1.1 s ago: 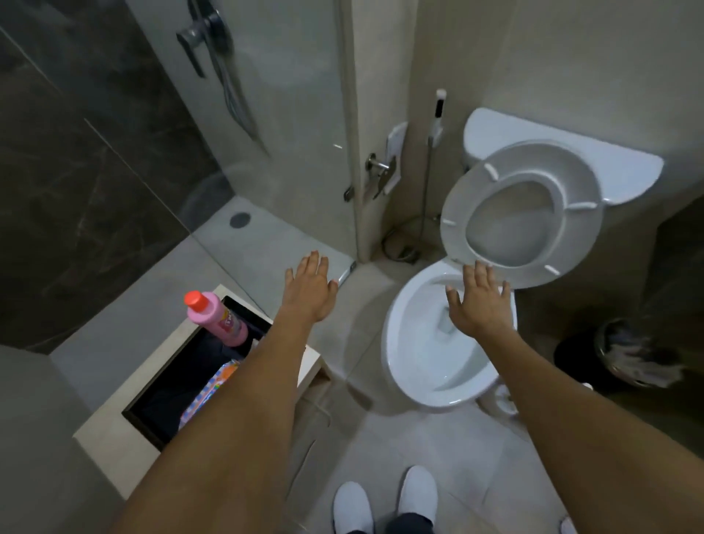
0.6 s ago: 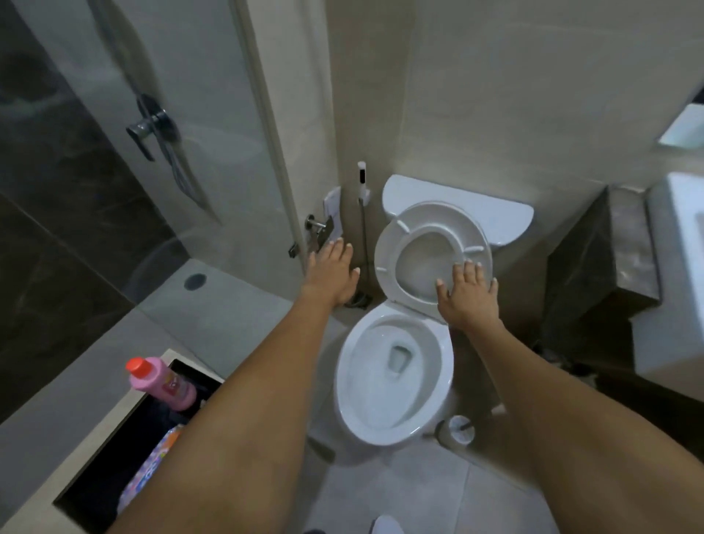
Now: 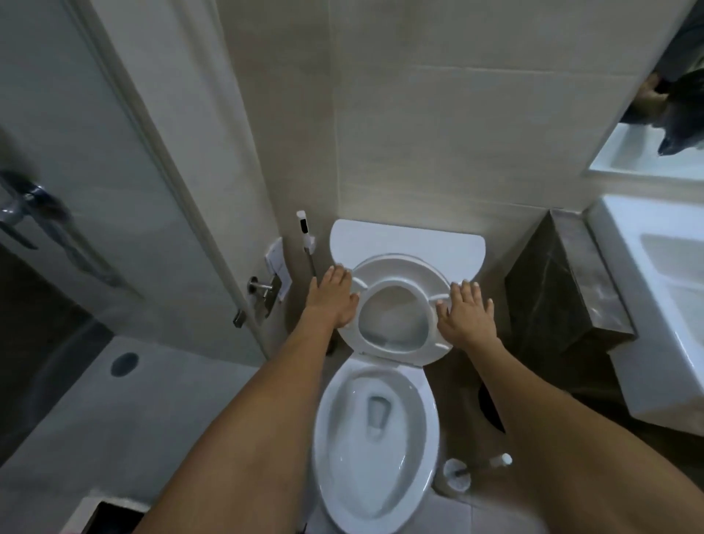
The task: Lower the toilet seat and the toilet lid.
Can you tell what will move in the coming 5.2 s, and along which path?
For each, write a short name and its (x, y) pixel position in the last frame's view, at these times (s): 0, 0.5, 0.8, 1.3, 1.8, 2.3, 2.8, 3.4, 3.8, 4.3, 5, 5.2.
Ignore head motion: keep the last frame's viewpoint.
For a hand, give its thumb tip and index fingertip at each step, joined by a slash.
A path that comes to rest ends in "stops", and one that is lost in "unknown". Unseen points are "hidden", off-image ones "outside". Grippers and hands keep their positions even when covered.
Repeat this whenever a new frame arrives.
white toilet seat ring: (396, 312) (396, 312) (398, 305) (391, 319) (384, 368) (378, 410) (377, 424) (377, 432) (375, 427) (370, 435) stops
left hand: (357, 289)/(347, 266) (383, 249)/(376, 234) (387, 251)/(379, 236) (378, 295)/(378, 276) (361, 384)/(360, 359) (344, 478)/(339, 443) (348, 512)/(350, 472) (348, 520)/(353, 480) (349, 520)/(354, 476) (353, 467)/(351, 432) (377, 301)/(373, 274) (387, 272)/(382, 246)
right hand: (439, 299)/(455, 280) (421, 253)/(437, 242) (417, 254)/(432, 244) (404, 295)/(419, 276) (382, 389)/(398, 359) (365, 484)/(375, 443) (358, 521)/(373, 484) (362, 527)/(376, 496) (368, 525)/(373, 492) (388, 484)/(400, 458) (422, 336)/(437, 315) (427, 296)/(443, 276)

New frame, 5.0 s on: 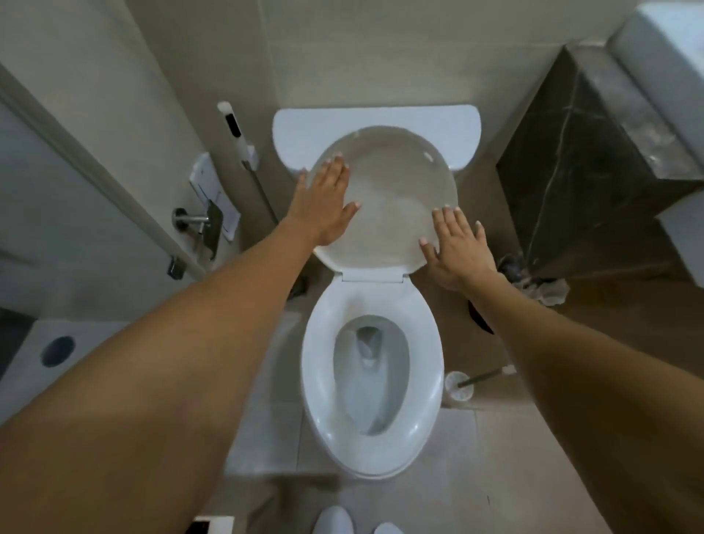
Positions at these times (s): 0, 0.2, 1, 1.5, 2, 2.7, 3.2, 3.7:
white toilet lid: (385, 200) (385, 200) (383, 211) (380, 255) (376, 315) (374, 348) (372, 350) (371, 355)
left hand: (356, 199)/(343, 161) (363, 154)/(349, 117) (362, 172)/(355, 141) (354, 266)/(351, 244) (359, 374)/(349, 337) (360, 457)/(351, 404) (357, 465)/(350, 411) (362, 452)/(354, 410)
right hand: (424, 238)/(438, 206) (423, 182)/(440, 151) (417, 166)/(430, 145) (421, 259)/(430, 230) (409, 376)/(416, 334) (399, 451)/(405, 408) (401, 459)/(402, 418) (394, 457)/(398, 419)

